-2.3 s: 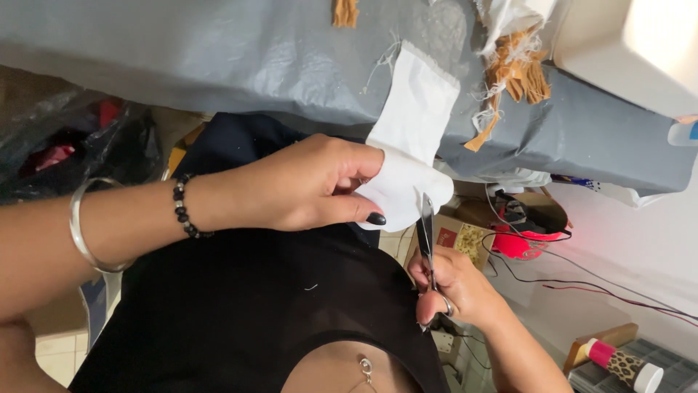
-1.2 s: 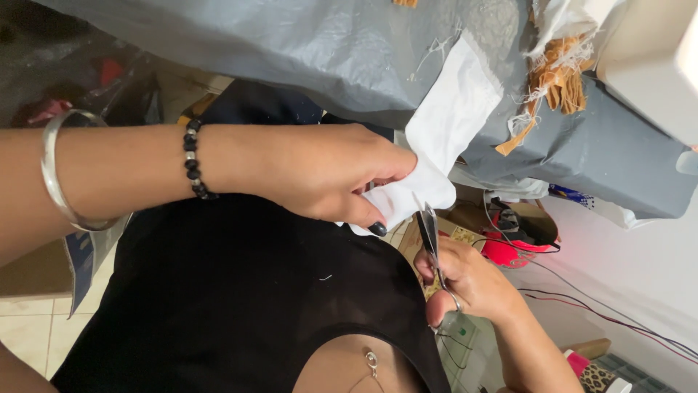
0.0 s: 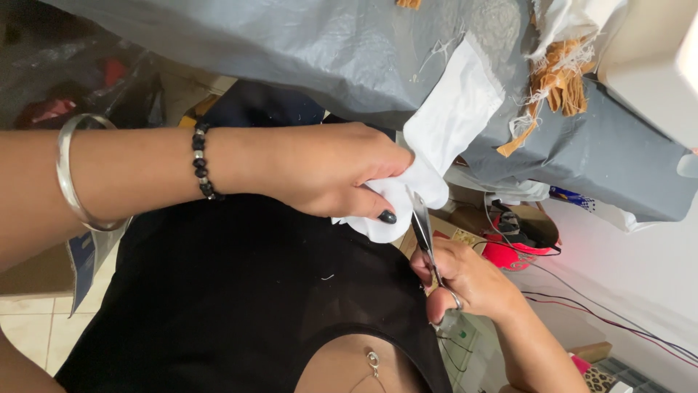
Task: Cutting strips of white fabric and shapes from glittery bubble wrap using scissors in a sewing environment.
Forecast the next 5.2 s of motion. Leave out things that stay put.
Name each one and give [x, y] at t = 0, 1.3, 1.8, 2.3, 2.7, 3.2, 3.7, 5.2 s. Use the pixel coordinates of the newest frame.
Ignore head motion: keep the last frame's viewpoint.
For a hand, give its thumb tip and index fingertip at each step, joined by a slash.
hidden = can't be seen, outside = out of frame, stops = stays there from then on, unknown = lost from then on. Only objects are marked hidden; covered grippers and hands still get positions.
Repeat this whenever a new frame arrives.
white fabric piece: [434, 147] [438, 151] [434, 150] [436, 154] [439, 158] [451, 155] [474, 207] [544, 210]
metal scissors: [428, 249] [427, 245] [425, 244] [424, 242] [423, 241] [425, 246] [430, 260] [480, 259]
left hand: [385, 211]/[355, 181] [382, 212]/[361, 185] [383, 202]/[354, 189] [386, 210]/[361, 192] [385, 212]/[412, 184] [402, 221]/[431, 184] [472, 197]/[441, 219] [516, 230]/[542, 228]
right hand: [443, 310]/[429, 278] [436, 310]/[434, 277] [433, 310]/[438, 275] [433, 305]/[429, 269] [430, 304]/[434, 271] [430, 308]/[438, 276] [431, 318]/[444, 285] [464, 306]/[443, 280]

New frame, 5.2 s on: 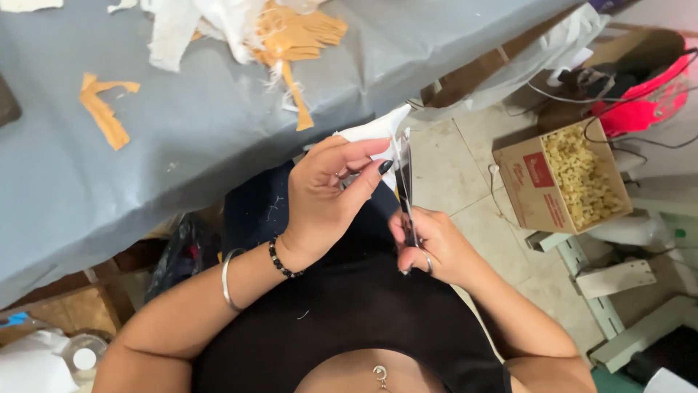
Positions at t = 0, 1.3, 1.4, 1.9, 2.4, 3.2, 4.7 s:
white fabric piece: [375, 131] [399, 127] [399, 126] [407, 124] [399, 131] [390, 134] [377, 154]
metal scissors: [406, 202] [409, 191] [409, 191] [413, 200] [414, 198] [410, 205] [416, 212]
left hand: [378, 164]/[385, 147] [399, 163]/[392, 129] [399, 163]/[392, 130] [395, 142]/[394, 84] [414, 166]/[395, 108] [408, 176]/[388, 108] [377, 190]/[391, 128]
right hand: [401, 259]/[403, 241] [391, 247]/[391, 230] [391, 246]/[392, 230] [396, 263]/[403, 238] [398, 272]/[394, 234] [405, 286]/[394, 242] [408, 283]/[398, 244]

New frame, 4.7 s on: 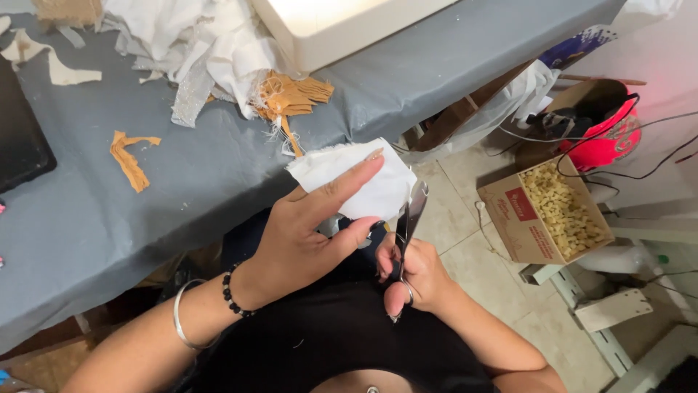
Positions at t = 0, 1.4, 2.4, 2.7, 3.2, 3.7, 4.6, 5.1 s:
white fabric piece: [365, 188] [334, 189] [317, 209] [309, 220] [296, 203] [297, 230] [295, 251] [294, 253]
metal scissors: [404, 240] [402, 237] [399, 248] [404, 257] [404, 262] [400, 275] [387, 271] [386, 268]
left hand: [367, 218]/[375, 166] [331, 236]/[361, 160] [307, 251]/[347, 172] [282, 254]/[334, 185] [272, 269]/[339, 205] [262, 277]/[342, 226] [290, 286]/[320, 232] [283, 286]/[322, 231]
right hand: [400, 303]/[390, 272] [393, 306]/[400, 279] [394, 314]/[405, 287] [404, 320]/[411, 293] [409, 327]/[413, 292] [407, 334]/[419, 299] [392, 337]/[405, 295] [398, 333]/[412, 295]

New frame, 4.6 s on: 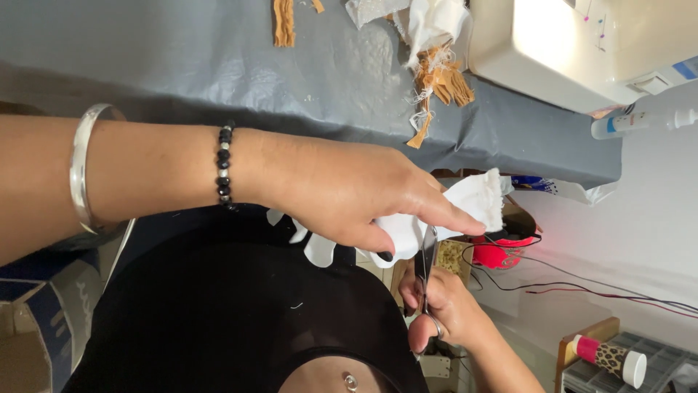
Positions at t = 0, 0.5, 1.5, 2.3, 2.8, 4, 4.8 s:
white fabric piece: [425, 227] [416, 227] [395, 235] [390, 229] [427, 212] [419, 169] [477, 185]
metal scissors: [425, 278] [418, 274] [410, 276] [403, 271] [413, 257] [414, 242] [417, 246]
left hand: [385, 252]/[481, 232] [371, 246]/[471, 229] [361, 246]/[462, 245] [370, 257]/[466, 231] [428, 211]/[489, 196] [412, 187]/[439, 148] [461, 187]/[504, 167]
right hand: [423, 339]/[416, 304] [417, 336]/[418, 306] [411, 337]/[414, 306] [407, 332]/[411, 301] [429, 320]/[405, 289] [417, 314]/[405, 288] [418, 309]/[400, 284]

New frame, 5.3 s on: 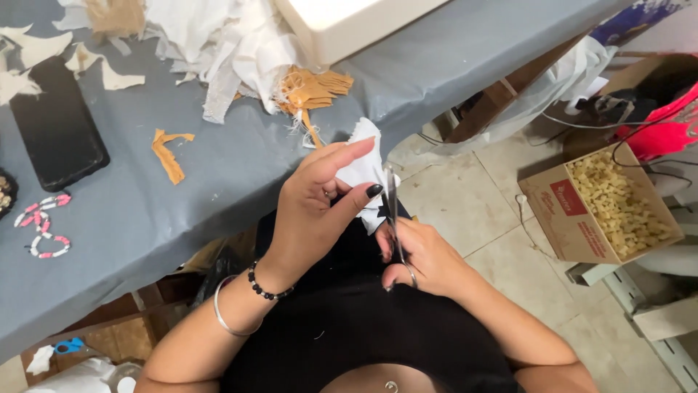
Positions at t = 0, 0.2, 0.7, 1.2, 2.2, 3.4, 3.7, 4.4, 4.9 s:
white fabric piece: [364, 170] [364, 165] [364, 169] [361, 168] [346, 176] [295, 206] [293, 208] [289, 209] [276, 197]
metal scissors: [395, 227] [389, 227] [387, 225] [387, 220] [391, 225] [363, 228] [366, 225] [379, 227] [358, 223]
left hand: [376, 189]/[366, 143] [378, 187]/[361, 135] [367, 187]/[356, 150] [365, 186]/[354, 149] [344, 197]/[347, 152] [294, 225]/[299, 170] [296, 227]/[302, 170] [302, 229]/[286, 176] [284, 199]/[293, 190]
right hand: [385, 288]/[383, 251] [373, 282]/[379, 243] [375, 276]/[383, 249] [379, 272]/[384, 253] [387, 279]/[395, 262] [362, 295]/[380, 271] [366, 294]/[386, 270] [383, 295]/[403, 269] [362, 292]/[384, 267]

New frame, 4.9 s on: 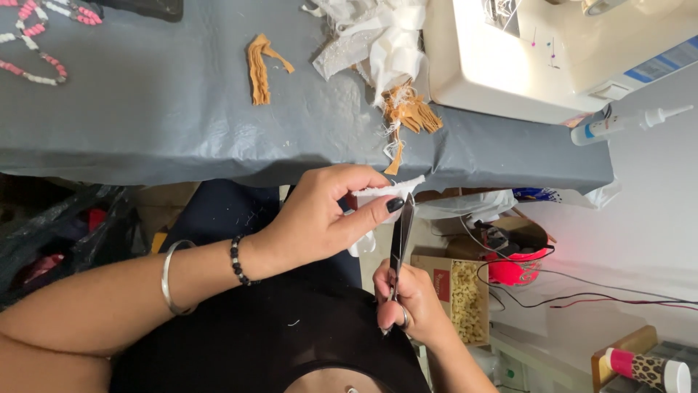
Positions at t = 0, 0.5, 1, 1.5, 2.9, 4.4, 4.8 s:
white fabric piece: [376, 196] [373, 206] [377, 207] [383, 218] [387, 212] [378, 217] [378, 222]
metal scissors: [398, 251] [397, 248] [398, 252] [430, 234] [393, 251] stops
left hand: [393, 205]/[394, 199] [391, 210]/[386, 216] [390, 210]/[379, 220] [395, 222]/[393, 229] [383, 209]/[376, 217] [379, 204]/[370, 217] [379, 203]/[373, 215]
right hand: [395, 317]/[388, 297] [392, 309]/[386, 288] [391, 314]/[389, 295] [416, 317]/[397, 283] [388, 318]/[374, 278] [377, 309]/[384, 292] [377, 311]/[382, 293]

